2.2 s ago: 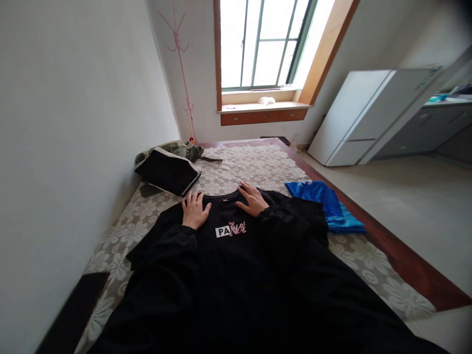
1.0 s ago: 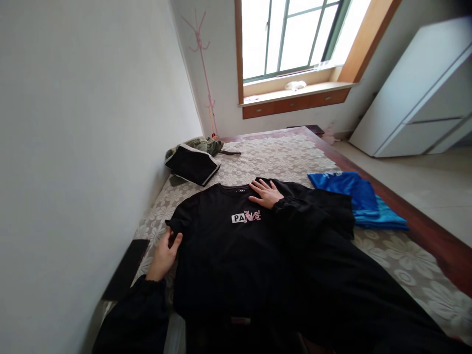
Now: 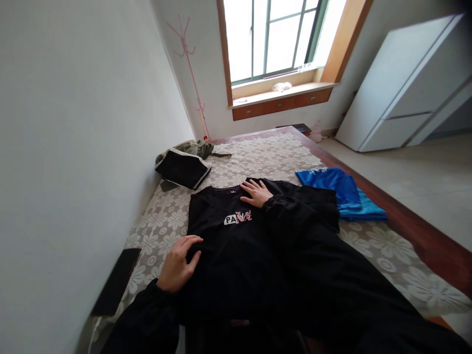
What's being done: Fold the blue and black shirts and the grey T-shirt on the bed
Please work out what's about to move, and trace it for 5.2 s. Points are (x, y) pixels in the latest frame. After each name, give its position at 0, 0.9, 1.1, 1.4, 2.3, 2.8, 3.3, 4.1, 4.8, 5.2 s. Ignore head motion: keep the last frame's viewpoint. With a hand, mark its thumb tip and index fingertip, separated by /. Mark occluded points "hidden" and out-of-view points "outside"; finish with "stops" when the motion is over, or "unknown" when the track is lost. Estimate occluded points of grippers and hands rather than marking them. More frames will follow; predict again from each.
black printed T-shirt: (236, 244) (224, 256) (224, 258) (222, 259) (224, 243) (224, 240) (227, 239) (217, 257) (218, 257) (221, 253)
left hand: (199, 252)/(204, 243) (173, 257)/(178, 254) (170, 256)/(173, 256) (169, 255)/(172, 253) (170, 252)/(172, 248) (168, 249)/(170, 247) (168, 258)/(175, 255) (171, 261)/(183, 260) (170, 260)/(180, 243) (171, 259)/(185, 248)

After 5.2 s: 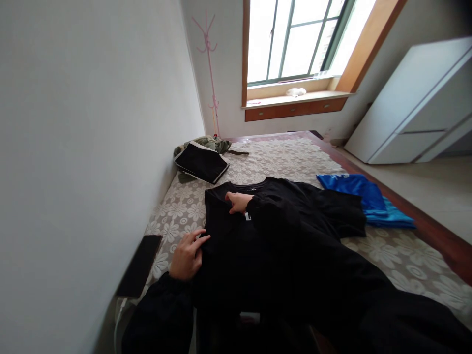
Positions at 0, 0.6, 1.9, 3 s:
black printed T-shirt: (251, 246) (247, 244) (261, 229) (260, 226)
left hand: (197, 248)/(211, 238) (225, 217)/(224, 210) (351, 264)/(343, 245) (308, 203)/(310, 203)
right hand: (229, 212)/(226, 200) (233, 217)/(232, 207) (355, 220)/(361, 225) (362, 232)/(361, 227)

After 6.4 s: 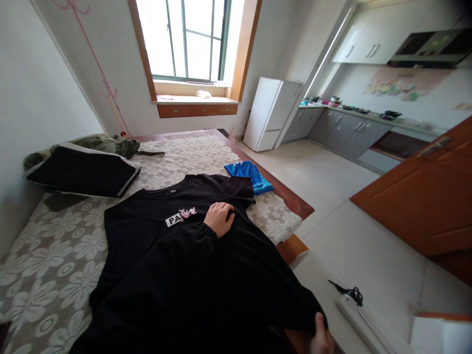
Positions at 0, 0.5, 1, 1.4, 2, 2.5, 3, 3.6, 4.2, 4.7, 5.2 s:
black printed T-shirt: (193, 231) (193, 231) (186, 229) (185, 227) (188, 229) (188, 228) (185, 226) (207, 235) (188, 224) stops
left hand: (234, 216)/(236, 213) (235, 220)/(238, 211) (244, 231)/(242, 210) (243, 230)/(241, 210) (244, 230)/(242, 210) (247, 242)/(245, 213) unknown

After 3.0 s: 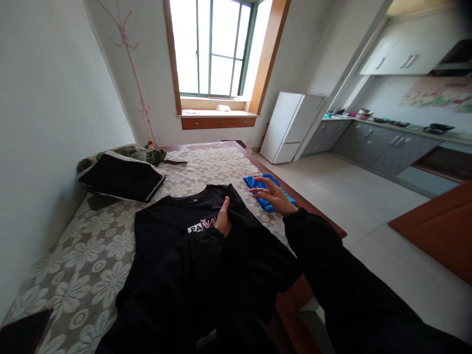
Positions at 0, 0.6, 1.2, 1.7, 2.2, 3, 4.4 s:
black printed T-shirt: (206, 238) (226, 250) (207, 235) (207, 238) (207, 238) stops
right hand: (258, 199)/(254, 183) (263, 226)/(248, 213) (246, 203)/(239, 202) (235, 196)/(230, 188) (238, 197)/(230, 187) (267, 229)/(260, 225) (270, 226)/(269, 225)

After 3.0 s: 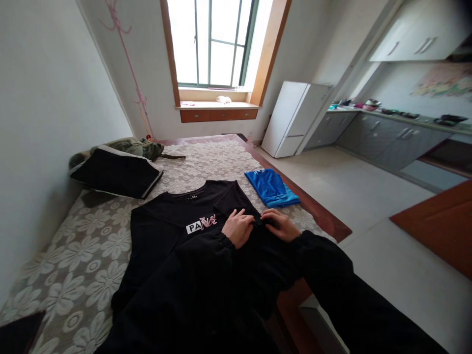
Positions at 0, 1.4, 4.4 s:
black printed T-shirt: (206, 236) (204, 236) (208, 252)
left hand: (252, 226)/(257, 224) (243, 241)/(250, 234) outside
right hand: (268, 226)/(262, 222) (272, 222)/(270, 221) (263, 329)/(252, 318)

